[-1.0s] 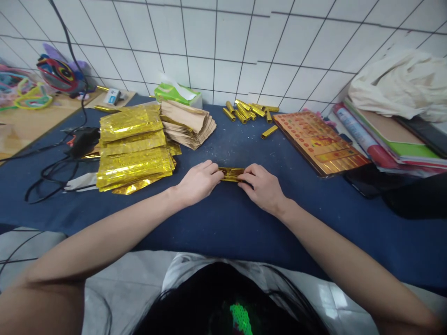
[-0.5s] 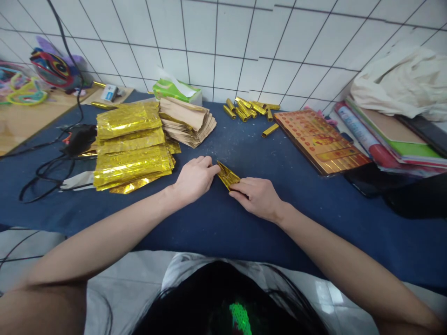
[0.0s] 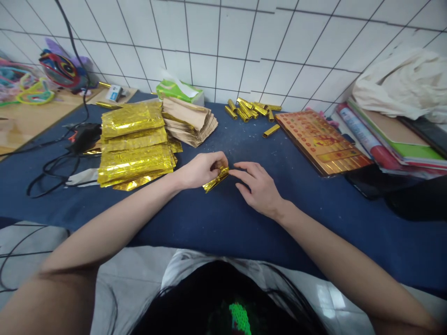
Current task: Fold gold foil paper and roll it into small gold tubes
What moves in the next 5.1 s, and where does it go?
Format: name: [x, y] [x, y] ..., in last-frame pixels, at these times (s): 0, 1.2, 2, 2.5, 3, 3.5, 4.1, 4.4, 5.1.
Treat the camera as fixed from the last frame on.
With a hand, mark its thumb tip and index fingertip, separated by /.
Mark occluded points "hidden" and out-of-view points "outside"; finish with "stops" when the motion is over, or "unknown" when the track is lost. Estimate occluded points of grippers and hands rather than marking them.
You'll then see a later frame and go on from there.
left hand: [218, 171]/[226, 169] [209, 182]/[211, 183] [208, 180]/[209, 185] [207, 182]/[207, 185] [207, 185]/[206, 186] [208, 186]/[207, 188] [207, 187]/[205, 183] [210, 187]/[211, 185] [207, 193]/[210, 189]
right hand: [240, 183]/[228, 173] [234, 181]/[227, 182] [232, 178]/[233, 184] [233, 181]/[236, 187] [232, 184]/[233, 187] [231, 183]/[233, 190] [228, 184]/[234, 177] [227, 185]/[229, 186] [223, 197]/[228, 185]

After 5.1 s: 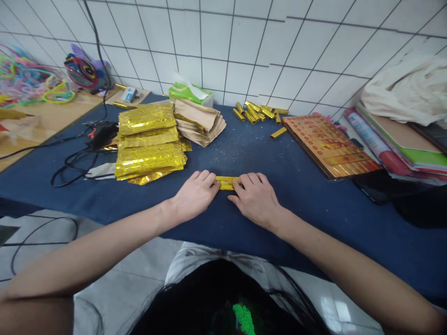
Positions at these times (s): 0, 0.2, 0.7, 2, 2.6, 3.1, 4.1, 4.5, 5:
folded gold foil strip: [226, 183] [226, 182] [227, 182] [227, 199] [246, 175] [252, 179] [246, 179] [246, 180] [244, 186]
left hand: [215, 190]/[217, 187] [216, 185]/[218, 182] [223, 184]/[222, 181] [222, 194]/[222, 193] [244, 169]/[242, 168] [240, 175]/[248, 170] [241, 177]/[242, 167] [243, 175]/[240, 174] [243, 181]/[242, 181]
right hand: [230, 195]/[235, 184] [225, 204]/[230, 184] [215, 235]/[223, 192] [235, 192]/[232, 192] [256, 174]/[252, 165] [264, 173]/[261, 169] [253, 174]/[248, 175] [252, 173]/[249, 176] [247, 178]/[248, 183]

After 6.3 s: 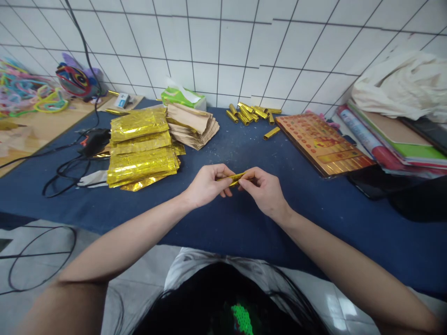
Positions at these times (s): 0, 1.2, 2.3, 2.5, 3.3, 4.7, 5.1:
left hand: [234, 181]/[237, 181] [236, 182]/[237, 179] [239, 181]/[231, 180] [239, 179]/[230, 182] [235, 171]/[228, 175] [234, 175]/[229, 177] [234, 175]/[231, 178]
right hand: [240, 180]/[241, 182] [245, 174]/[245, 177] [245, 173]/[246, 176] [245, 173]/[246, 177] [245, 174]/[246, 178] [243, 179]/[243, 184] [242, 179]/[245, 168]

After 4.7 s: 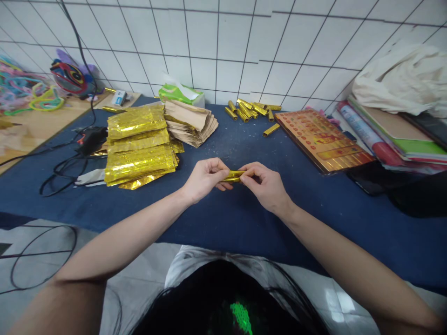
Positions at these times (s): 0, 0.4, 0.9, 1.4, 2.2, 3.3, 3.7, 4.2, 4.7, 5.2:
folded gold foil strip: [235, 176] [238, 176] [236, 175] [236, 174] [236, 174] [234, 180] [227, 172] stops
left hand: [233, 172]/[228, 174] [233, 172]/[230, 175] [229, 167]/[227, 174] [225, 165]/[225, 171] [227, 167]/[225, 175] [229, 171]/[224, 179] [227, 165]/[221, 168] [228, 160]/[228, 153] [226, 195]/[231, 171] [226, 199]/[230, 172]
right hand: [242, 177]/[242, 182] [241, 176]/[244, 165] [241, 172]/[243, 179] [240, 174]/[239, 174] [240, 172]/[241, 178] [238, 178]/[237, 185] [233, 189]/[226, 177] [222, 208]/[224, 177] [226, 208]/[227, 174] [226, 208]/[226, 176]

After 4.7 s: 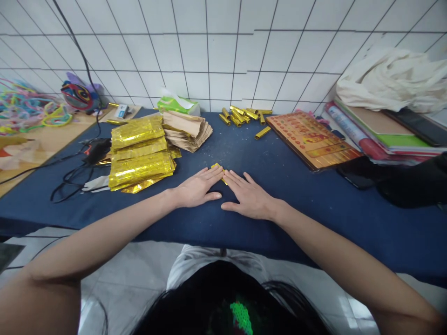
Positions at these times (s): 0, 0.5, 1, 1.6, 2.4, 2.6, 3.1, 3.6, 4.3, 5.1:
right hand: [221, 207]/[222, 176] [221, 207]/[220, 178] [221, 212]/[222, 184] [213, 212]/[221, 183] [214, 212]/[222, 186] [220, 215]/[224, 189] [218, 207]/[222, 181] [215, 207]/[221, 181] stops

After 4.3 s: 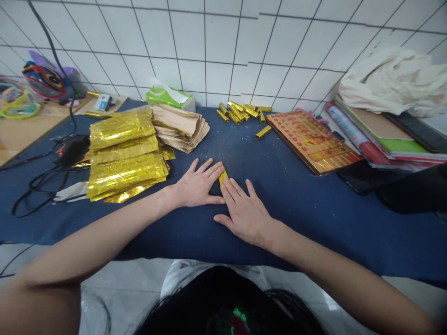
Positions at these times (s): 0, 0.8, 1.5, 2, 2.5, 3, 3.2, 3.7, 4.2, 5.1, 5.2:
left hand: [226, 201]/[226, 169] [225, 206]/[223, 174] [220, 164]/[219, 165] [222, 164]/[221, 162] [226, 201]/[230, 173] [225, 187]/[227, 165] [226, 188]/[228, 165] [226, 187]/[228, 166] [224, 199]/[223, 169] [213, 215]/[213, 184] [214, 213]/[214, 183]
right hand: [213, 216]/[220, 186] [213, 219]/[220, 189] [213, 218]/[220, 188] [213, 218]/[220, 188] [213, 219]/[220, 191] [220, 214]/[226, 188] [223, 211]/[227, 186] [219, 216]/[224, 186] [229, 217]/[224, 190] [236, 197]/[228, 189] [234, 195]/[228, 190]

